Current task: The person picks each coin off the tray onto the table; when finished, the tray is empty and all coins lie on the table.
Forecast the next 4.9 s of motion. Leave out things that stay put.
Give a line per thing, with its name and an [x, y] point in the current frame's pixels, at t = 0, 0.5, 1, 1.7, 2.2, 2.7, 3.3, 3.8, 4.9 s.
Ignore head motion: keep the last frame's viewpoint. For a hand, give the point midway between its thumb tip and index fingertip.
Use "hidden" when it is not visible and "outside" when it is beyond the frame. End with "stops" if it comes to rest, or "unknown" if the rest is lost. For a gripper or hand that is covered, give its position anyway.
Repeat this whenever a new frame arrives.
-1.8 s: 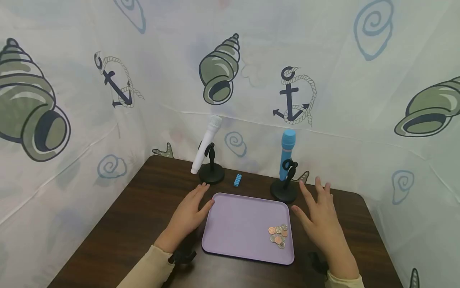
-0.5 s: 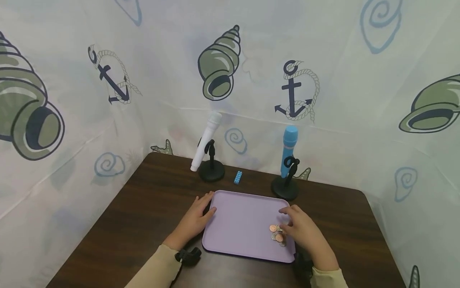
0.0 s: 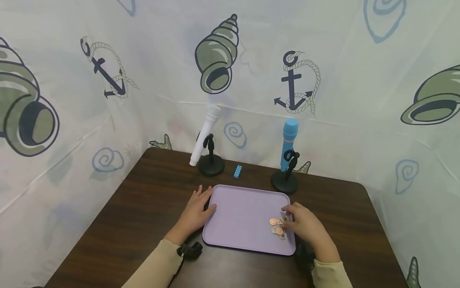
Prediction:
silver coin: [279, 221] [281, 220] [285, 216] [314, 203] [310, 206] [307, 205] [306, 202] hidden [306, 203]
right hand: [276, 219] [274, 222] [280, 215] [309, 202] [305, 204] [302, 205] [302, 203] [285, 203] [267, 224]

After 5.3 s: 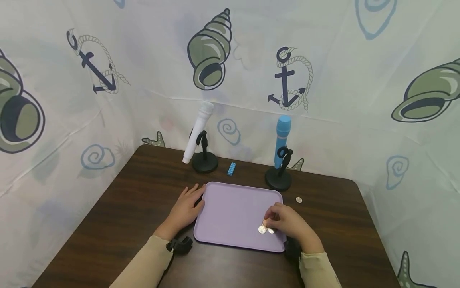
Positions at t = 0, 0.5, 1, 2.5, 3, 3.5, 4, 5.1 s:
copper coin: [267, 223] [265, 219] [273, 220] [309, 204] stops
right hand: [260, 222] [262, 220] [266, 215] [304, 202] [303, 202] [302, 202] [308, 197] [271, 220]

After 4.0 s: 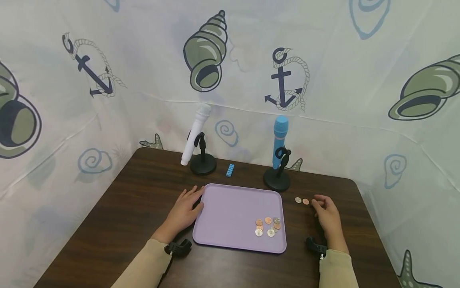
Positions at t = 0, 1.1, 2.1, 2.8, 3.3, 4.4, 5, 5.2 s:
silver coin: [276, 220] [276, 221] [272, 221] [298, 205] [322, 200] [314, 204] [311, 204] [311, 204]
right hand: [307, 198] [270, 221] [266, 222] [292, 207] [317, 200] [310, 205] [306, 205] [306, 205]

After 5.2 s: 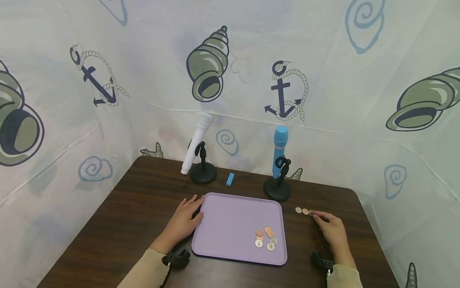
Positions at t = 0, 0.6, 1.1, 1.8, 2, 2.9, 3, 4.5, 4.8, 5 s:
silver coin: [271, 246] [271, 246] [271, 246] [271, 246] [270, 244] hidden hidden [319, 216] stops
right hand: [306, 214] [311, 211] [299, 211] [263, 241] [262, 245] [289, 216] [298, 214] [315, 216] stops

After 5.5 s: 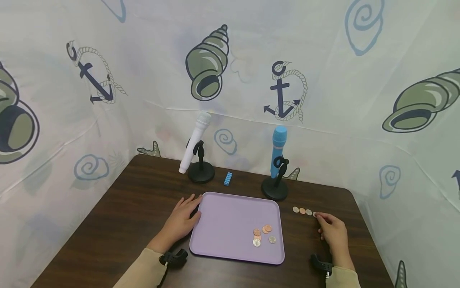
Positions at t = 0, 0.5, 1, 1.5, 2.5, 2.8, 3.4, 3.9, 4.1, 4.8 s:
copper coin: [268, 228] [268, 228] [268, 228] [268, 228] [268, 230] [269, 229] [283, 216] [328, 208] [330, 210] [327, 215]
right hand: [310, 215] [317, 212] [303, 207] [258, 224] [260, 233] [263, 230] [279, 216] [320, 208] [323, 209] [319, 215]

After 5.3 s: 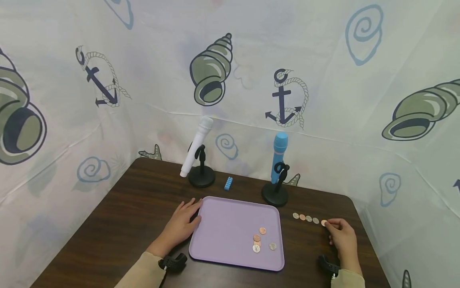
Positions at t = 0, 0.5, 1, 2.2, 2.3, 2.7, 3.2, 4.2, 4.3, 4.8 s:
silver coin: [272, 246] [272, 246] [272, 246] [272, 246] [272, 246] [272, 246] [271, 246] [298, 219] stops
right hand: [319, 222] [319, 221] [320, 220] [293, 207] [278, 214] [265, 244] [266, 246] [292, 218] stops

